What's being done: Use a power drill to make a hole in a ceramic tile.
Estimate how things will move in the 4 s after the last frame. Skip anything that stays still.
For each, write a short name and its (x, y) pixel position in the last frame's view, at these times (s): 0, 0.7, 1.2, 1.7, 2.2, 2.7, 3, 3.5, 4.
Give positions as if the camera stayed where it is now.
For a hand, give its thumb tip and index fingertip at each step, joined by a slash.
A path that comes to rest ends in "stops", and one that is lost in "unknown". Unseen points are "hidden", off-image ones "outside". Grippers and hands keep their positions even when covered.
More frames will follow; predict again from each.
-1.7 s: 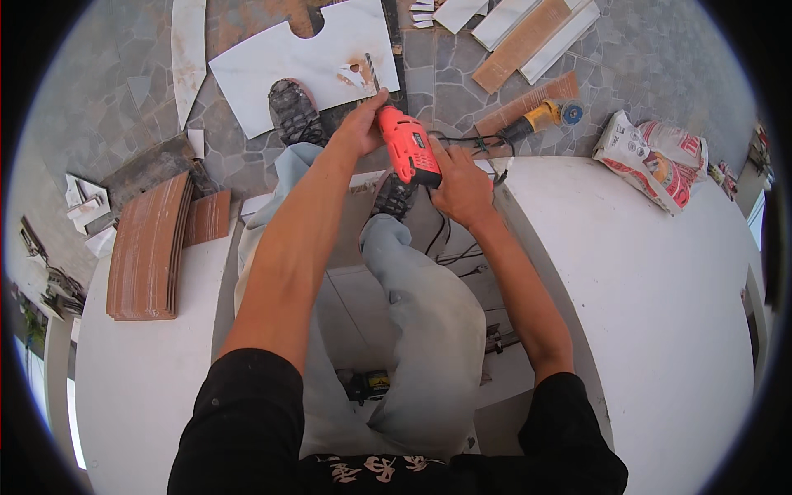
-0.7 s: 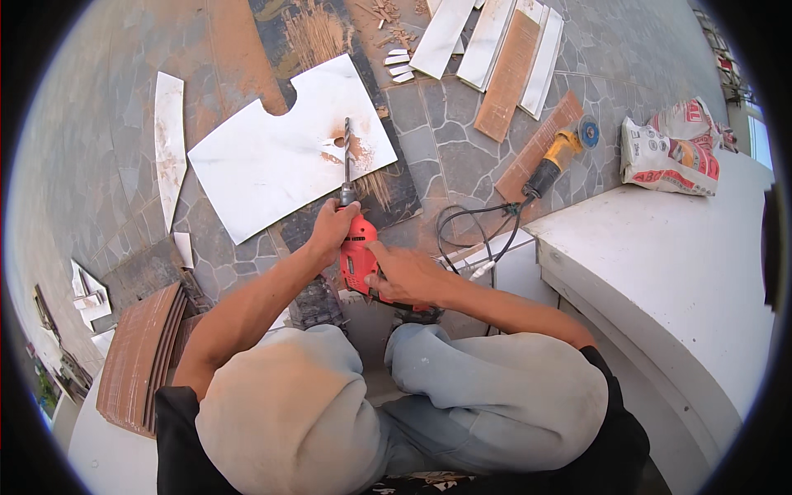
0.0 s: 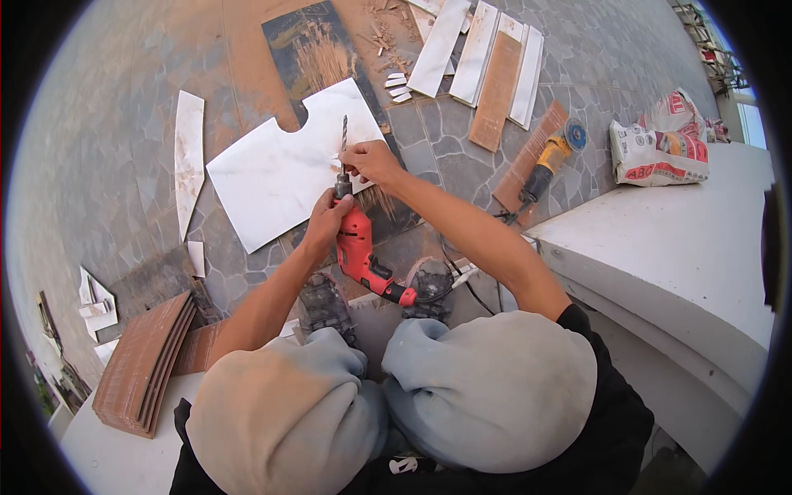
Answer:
red power drill: (355, 243) (329, 272) (316, 274) (318, 288) (315, 293) stops
twist drill bit: (344, 144) (358, 135) (385, 197) (405, 201) (366, 177) (309, 190) (323, 195) (290, 211) (283, 215)
left hand: (351, 194)/(350, 197) (340, 262)/(299, 217) (298, 258)/(294, 225) (315, 290)/(291, 242) (279, 288)/(304, 252) (300, 284)/(301, 235) (290, 279)/(309, 234) (293, 279)/(301, 235) (276, 276)/(309, 249)
right hand: (340, 157)/(342, 165) (339, 168)/(331, 166) (386, 218)/(393, 222) (393, 216)/(413, 227) (370, 209)/(362, 209) (296, 241)/(286, 237) (304, 241)/(291, 240) (302, 263)/(285, 243) (292, 250)/(278, 217)

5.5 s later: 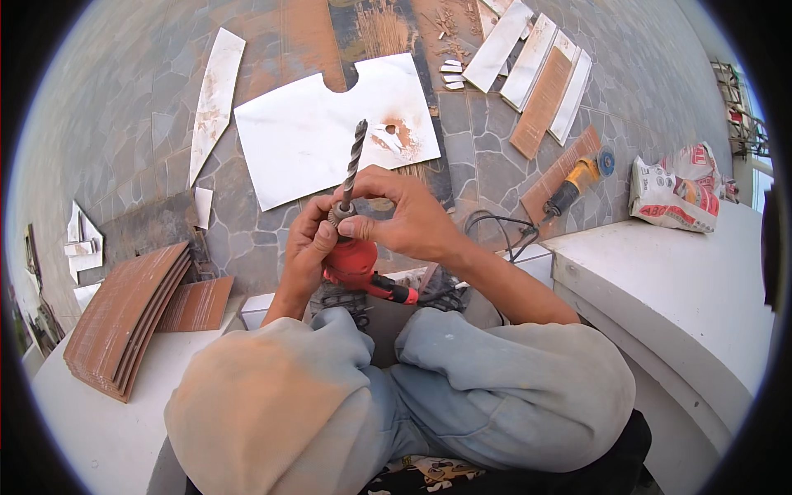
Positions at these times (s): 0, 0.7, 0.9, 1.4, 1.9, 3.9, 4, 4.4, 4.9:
red power drill: (353, 261) (347, 249) stops
twist drill bit: (354, 160) (306, 141) (311, 133) (306, 133) (325, 129) (318, 123) (319, 122) (321, 125) (327, 132)
small chuck key: hidden hidden hidden (505, 201) hidden (427, 194) (429, 195) (399, 185) (357, 201)
black power cord: (500, 231) (491, 243) (492, 236) (485, 229) (482, 238) (440, 240) (440, 240) (500, 231) (492, 226)
left hand: (331, 227)/(341, 202) (317, 209)/(329, 191) (315, 201)/(332, 187) (316, 203)/(323, 191) (327, 198)/(330, 188) (323, 191)/(327, 187) (322, 191)/(326, 187) (323, 193)/(326, 187) (308, 192)/(341, 191)
right hand: (345, 233)/(340, 194) (529, 214)/(535, 213) (521, 211)/(519, 213) (519, 198)/(515, 194) (485, 209)/(481, 202) (440, 197)/(431, 191) (438, 197)/(430, 192) (399, 197)/(400, 185) (370, 210)/(371, 197)

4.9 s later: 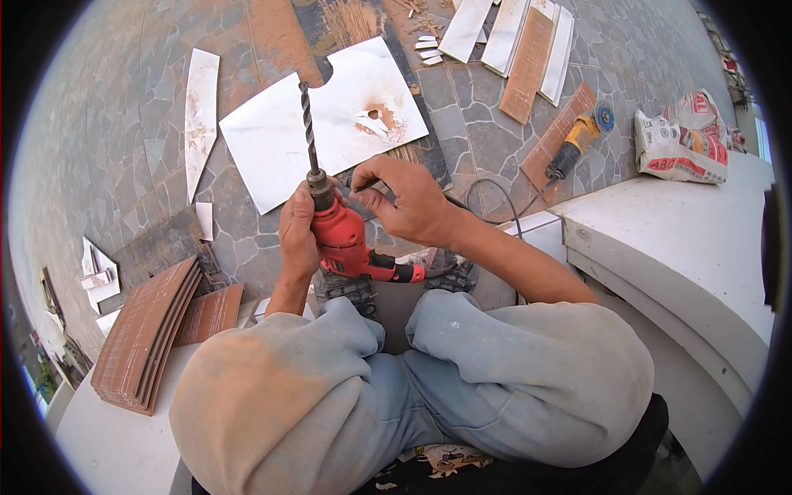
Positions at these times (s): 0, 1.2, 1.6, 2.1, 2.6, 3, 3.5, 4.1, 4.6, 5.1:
red power drill: (342, 239) (344, 241) (347, 246) (352, 252) (351, 241) (349, 242) (348, 241) (351, 244) (338, 246) (338, 253)
twist drill bit: (309, 126) (319, 132) (330, 140) (335, 142) (344, 124) (334, 128) (334, 128) (331, 132) (285, 160) (287, 162)
small chuck key: (345, 189) (344, 186) (345, 201) (354, 195) (363, 189) (358, 184) (354, 187) (348, 194) hidden hidden
black power cord: (486, 198) (460, 230) (451, 242) (448, 265) (449, 255) (455, 247) (446, 242) (442, 242) (422, 244) (418, 246)
left hand: (297, 187)/(333, 182) (299, 184)/(342, 181) (305, 191)/(343, 182) (302, 186)/(353, 204) (318, 184)/(344, 181) (308, 182)/(352, 191) (305, 180)/(349, 181) (310, 185)/(348, 186) (299, 184)/(313, 180) (298, 184)/(314, 191)
right hand: (359, 197)/(359, 184) (369, 193)/(357, 198) (376, 217)/(368, 220) (356, 223)/(353, 224) (375, 206)/(371, 205) (389, 195)/(373, 197) (391, 200)/(371, 206) (378, 209)/(369, 210) (341, 233)/(349, 222) (350, 237)/(353, 225)

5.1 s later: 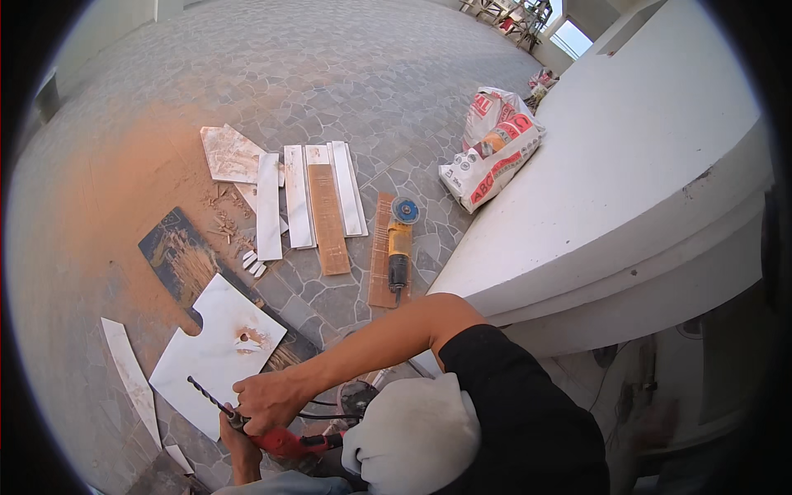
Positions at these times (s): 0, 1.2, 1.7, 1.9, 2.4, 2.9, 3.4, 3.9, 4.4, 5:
red power drill: (280, 442) (274, 422) (274, 429) (278, 432) (276, 429) (275, 432) (282, 438) (287, 443) (275, 436) (275, 438)
twist drill bit: (208, 395) (223, 345) (223, 351) (229, 350) (227, 352) (219, 361) (223, 375) (224, 391) (220, 374) (218, 378)
small chuck key: hidden (264, 379) (255, 381) (269, 386) (256, 391) (247, 397) (250, 408) (256, 421) (253, 409) (256, 406)
black power cord: (321, 411) (295, 412) (287, 417) (296, 411) (325, 395) (318, 401) (327, 409) (328, 421) (332, 412) (333, 409)
left hand: (223, 407)/(238, 408) (235, 383)/(256, 383) (236, 385)/(257, 386) (238, 393)/(263, 392) (225, 387)/(259, 390) (229, 389)/(257, 396) (228, 398)/(253, 396) (226, 409)/(255, 411) (221, 408)/(246, 401) (225, 413)/(246, 404)
right hand: (273, 428)/(269, 420) (261, 376)/(264, 375) (265, 385)/(259, 385) (287, 385)/(272, 391) (283, 386)/(267, 398) (276, 392)/(263, 409) (276, 409)/(271, 408) (281, 421)/(275, 420) (275, 411)/(264, 416) (280, 405)/(270, 414)

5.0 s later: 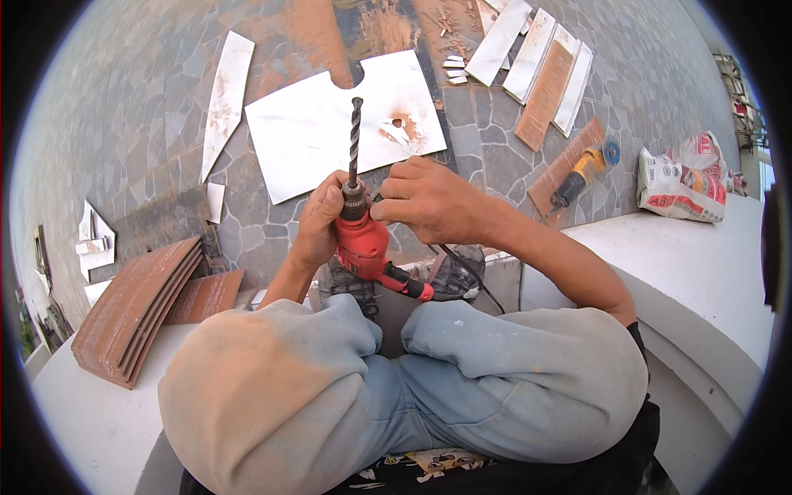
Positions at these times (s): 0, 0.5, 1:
small chuck key: (376, 198) (370, 202) (356, 200)
right hand: (403, 216)/(387, 218) (399, 215)/(392, 219) (382, 219)/(382, 218)

